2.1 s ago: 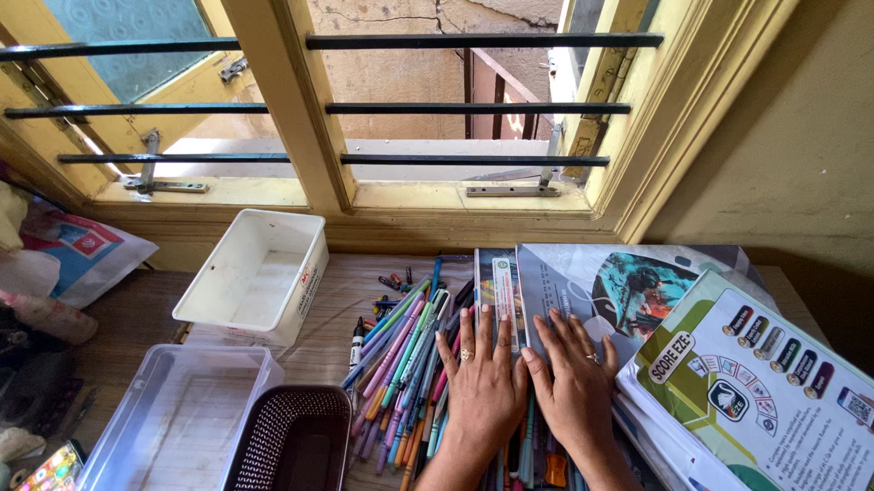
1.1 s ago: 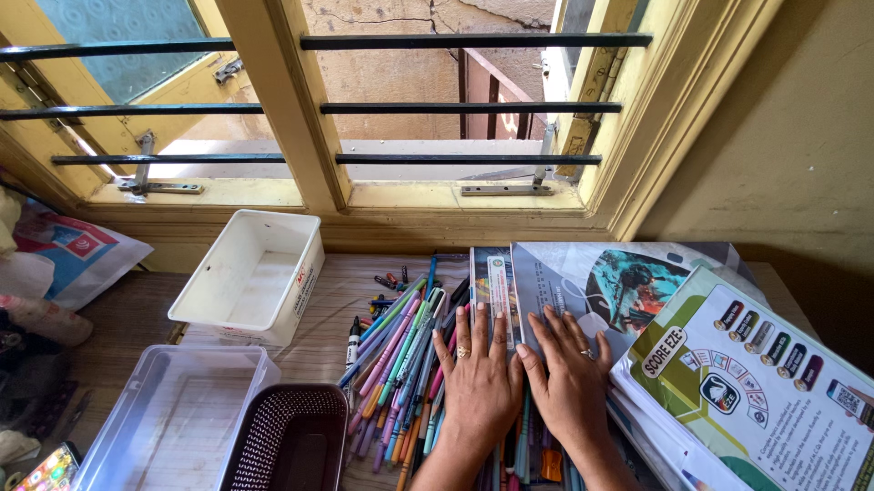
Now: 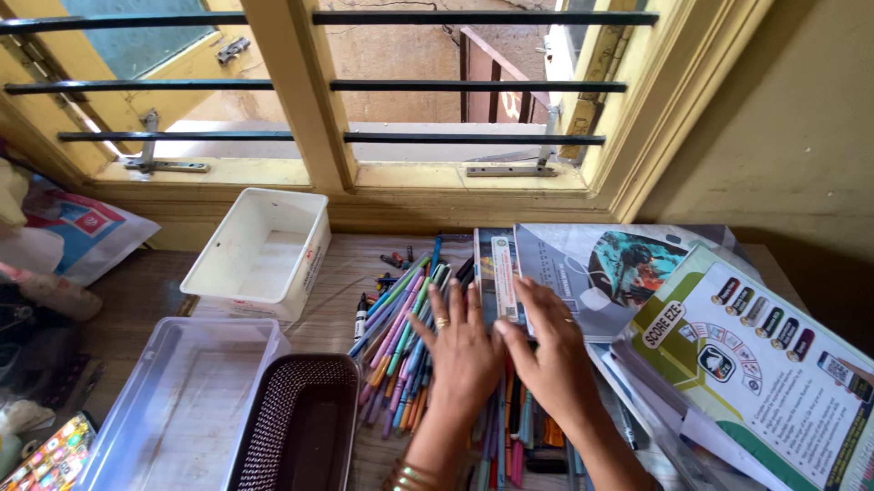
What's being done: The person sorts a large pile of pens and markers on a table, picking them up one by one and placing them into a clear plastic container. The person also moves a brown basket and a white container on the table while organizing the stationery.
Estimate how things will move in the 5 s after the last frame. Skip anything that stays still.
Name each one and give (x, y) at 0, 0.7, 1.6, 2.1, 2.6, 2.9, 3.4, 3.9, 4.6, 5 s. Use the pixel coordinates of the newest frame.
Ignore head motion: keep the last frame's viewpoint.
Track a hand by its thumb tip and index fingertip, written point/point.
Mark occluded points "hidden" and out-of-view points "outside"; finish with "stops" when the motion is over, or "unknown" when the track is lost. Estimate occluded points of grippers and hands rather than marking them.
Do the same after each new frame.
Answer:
grey notebook with teal picture: (610, 277) (610, 277) (610, 277) (610, 277) (610, 277) (607, 274) (611, 295) (615, 308) (605, 302) (607, 303)
dark notebook with white label: (497, 270) (497, 270) (497, 270) (497, 270) (497, 270) (501, 297) (529, 347) (532, 349) (518, 340) (518, 347)
left hand: (500, 320)/(468, 286) (515, 322)/(488, 282) (526, 334)/(497, 288) (490, 314)/(446, 278) (492, 310)/(450, 279) (493, 308)/(455, 280) (471, 304)/(451, 262) (479, 306)/(458, 273) (472, 231)/(452, 217) (429, 235)/(412, 234)
right hand: (501, 325)/(517, 284) (429, 323)/(416, 322) (455, 239)/(452, 240) (450, 240)/(445, 239) (461, 206)/(452, 204) (462, 239)/(470, 245) (476, 276)/(467, 262) (528, 257)/(530, 266) (516, 240)/(515, 233) (519, 243)/(517, 234)

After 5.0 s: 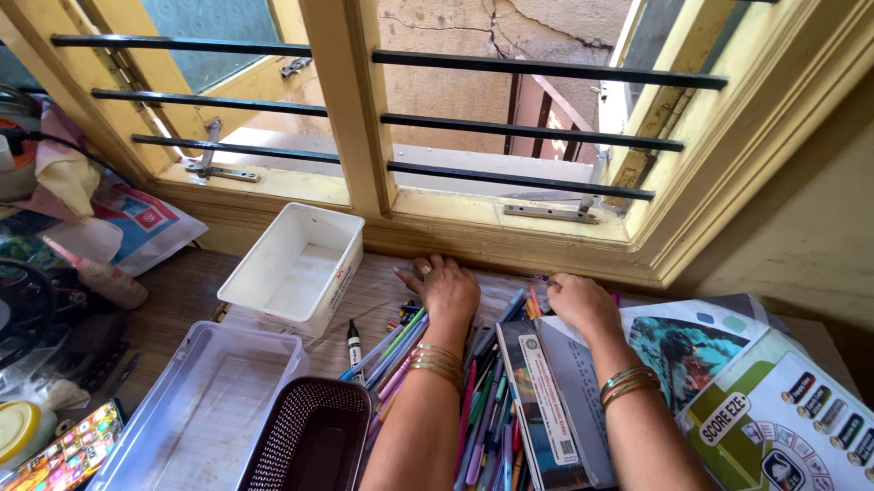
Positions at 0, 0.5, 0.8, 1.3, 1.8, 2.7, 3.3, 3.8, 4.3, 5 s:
lavender pen with purple cap: (538, 278) (527, 272) (518, 267) (521, 268) (562, 278) (616, 382) (585, 398) (553, 407) (532, 423) (505, 418)
grey notebook with teal picture: (645, 366) (645, 367) (643, 366) (640, 359) (662, 348) stops
dark notebook with white label: (541, 402) (541, 402) (541, 402) (541, 402) (541, 402) (552, 321) (550, 333) stops
pile of colourful pens: (471, 396) (471, 396) (471, 396) (471, 396) (471, 396) (471, 396) (463, 419) (440, 417) stops
left hand: (462, 269)/(445, 265) (464, 275)/(459, 272) (477, 284)/(479, 270) (483, 289)/(486, 270) (534, 356)/(513, 314) (554, 398)/(547, 332) (535, 394)/(507, 330) (531, 401)/(529, 360) (532, 406)/(532, 361) (513, 401)/(514, 361)
right hand: (555, 288)/(554, 278) (556, 280)/(544, 272) (540, 281)/(527, 273) (536, 268)/(535, 262) (598, 310)/(601, 307) (623, 427)/(627, 396) (598, 437)/(588, 412) (546, 446)/(547, 403) (528, 461)/(535, 408) (523, 456)/(529, 420)

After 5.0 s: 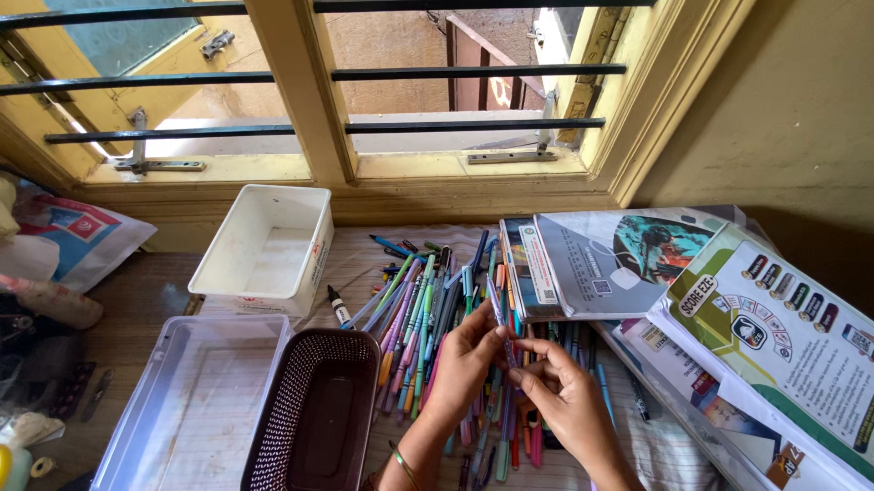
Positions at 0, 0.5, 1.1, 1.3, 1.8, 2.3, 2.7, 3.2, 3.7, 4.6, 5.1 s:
brown perforated basket: (315, 412) (315, 412) (315, 412) (315, 412) (315, 412) (315, 412) (315, 412) (351, 372) (521, 234) (524, 240) (384, 223)
light blue pen: (604, 396) (607, 435) (552, 352) (555, 323) (529, 310) (516, 313) (451, 327) (238, 348) (366, 308) (446, 280) (449, 278)
lavender pen with purple cap: (503, 330) (572, 452) (572, 452) (572, 452) (572, 452) (572, 452) hidden hidden hidden hidden hidden
white marker with black cap: (339, 307) (339, 307) (339, 307) (339, 307) (339, 307) (339, 307) (339, 307) (329, 305) (318, 303) (325, 327) (325, 327)
pile of colourful pens: (444, 334) (444, 334) (444, 334) (444, 334) (444, 334) (444, 334) (444, 334) (444, 334) (435, 352) (471, 354) (440, 368)
left hand: (503, 329)/(497, 296) (488, 323)/(469, 284) (490, 324)/(487, 289) (489, 323)/(492, 299) (486, 321)/(476, 281) (507, 331)/(503, 313) (449, 346)/(443, 333) (250, 363)/(241, 334) (373, 309)/(352, 285) (449, 288)/(457, 261) (455, 292)/(451, 272)
right hand: (520, 376)/(519, 345) (593, 419)/(606, 385) (554, 346)/(560, 313) (554, 327)/(551, 314) (529, 336)/(521, 321) (518, 347)/(524, 329) (472, 395)/(463, 354) (392, 421)/(390, 396) (524, 285)/(536, 266) (532, 298)/(539, 273) (412, 271)/(406, 246)

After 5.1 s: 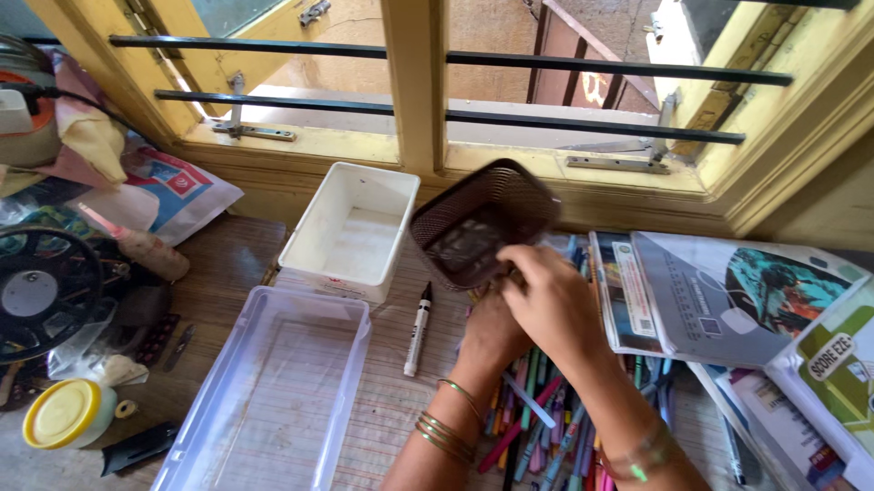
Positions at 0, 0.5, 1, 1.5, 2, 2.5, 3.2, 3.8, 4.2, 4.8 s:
brown perforated basket: (483, 224) (462, 239) stops
light blue pen: (538, 289) (545, 288) (552, 287) (541, 279) (546, 276) (542, 267) (287, 360) (304, 384) stops
pile of colourful pens: (553, 402) (561, 366) stops
left hand: (544, 305)/(539, 283) (539, 315)/(537, 291) (557, 299)/(551, 273) (557, 280)/(551, 270) (548, 281)/(553, 284) (550, 267)/(545, 269) (283, 371)/(275, 356) (554, 462)/(547, 407) outside outside/(667, 487)
right hand: (509, 280)/(507, 253) (481, 284)/(484, 268) (579, 290)/(585, 264) (550, 318)/(548, 311) (546, 313)/(545, 309) (546, 308)/(542, 304) (543, 313)/(539, 305) (638, 315)/(626, 300) (737, 441)/(739, 427) (694, 466)/(710, 435)

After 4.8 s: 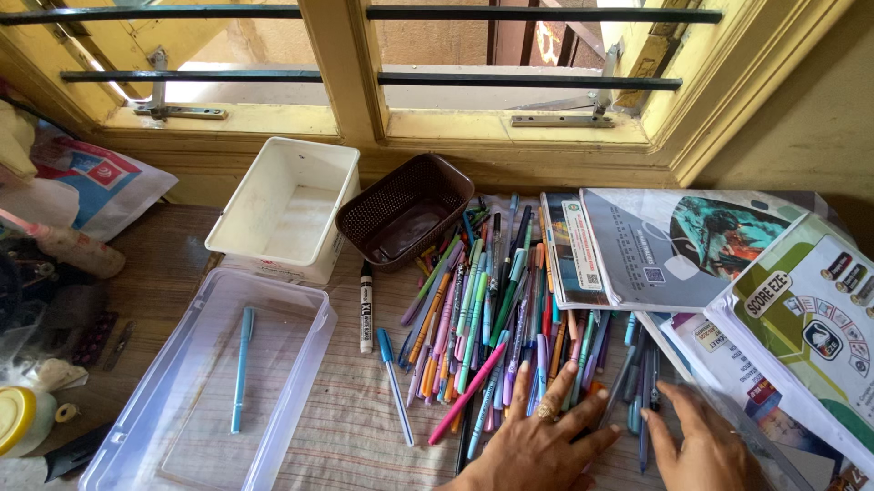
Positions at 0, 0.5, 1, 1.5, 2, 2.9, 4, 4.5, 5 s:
purple pen with blue cap: hidden hidden (609, 362) (641, 399) (509, 276) (486, 269) (228, 361) (216, 382) (216, 382)
left hand: (592, 484)/(615, 432) (580, 411)/(579, 353) (552, 363)/(539, 308) (565, 369)/(577, 328) (502, 313)/(505, 283) (473, 308)/(480, 262) (238, 401)/(249, 382) (279, 374)/(278, 333) (549, 369)/(556, 339)
right hand: (642, 410)/(657, 380) (626, 407)/(657, 357) (607, 389)/(621, 349) (665, 412)/(662, 391) (562, 305)/(570, 266) (527, 307)/(542, 277) (534, 309)/(543, 282) (581, 319)/(580, 293) (632, 376)/(639, 364)

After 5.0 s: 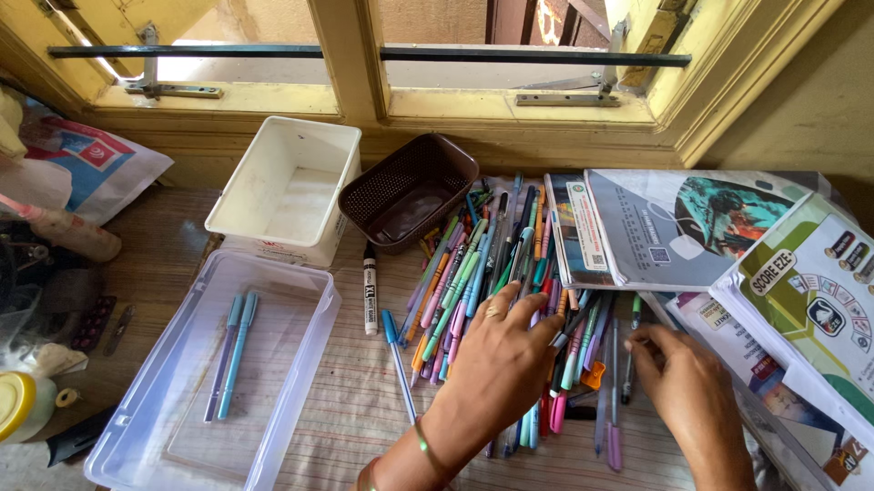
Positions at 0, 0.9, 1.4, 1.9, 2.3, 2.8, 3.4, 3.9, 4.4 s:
clear pen with green cap: (631, 352) (549, 305) (513, 284) (517, 286) (520, 287) (382, 302) (245, 352) (245, 340) (249, 356)
left hand: (551, 342)/(558, 313) (542, 318)/(554, 305) (516, 300)/(514, 272) (518, 295)/(525, 290) (517, 299)/(523, 290) (373, 335)/(373, 303) (255, 350)/(244, 348) (247, 352)/(236, 347) (305, 359)/(285, 334)
right hand: (631, 350)/(638, 338) (553, 343)/(552, 327) (567, 292)/(565, 279) stops

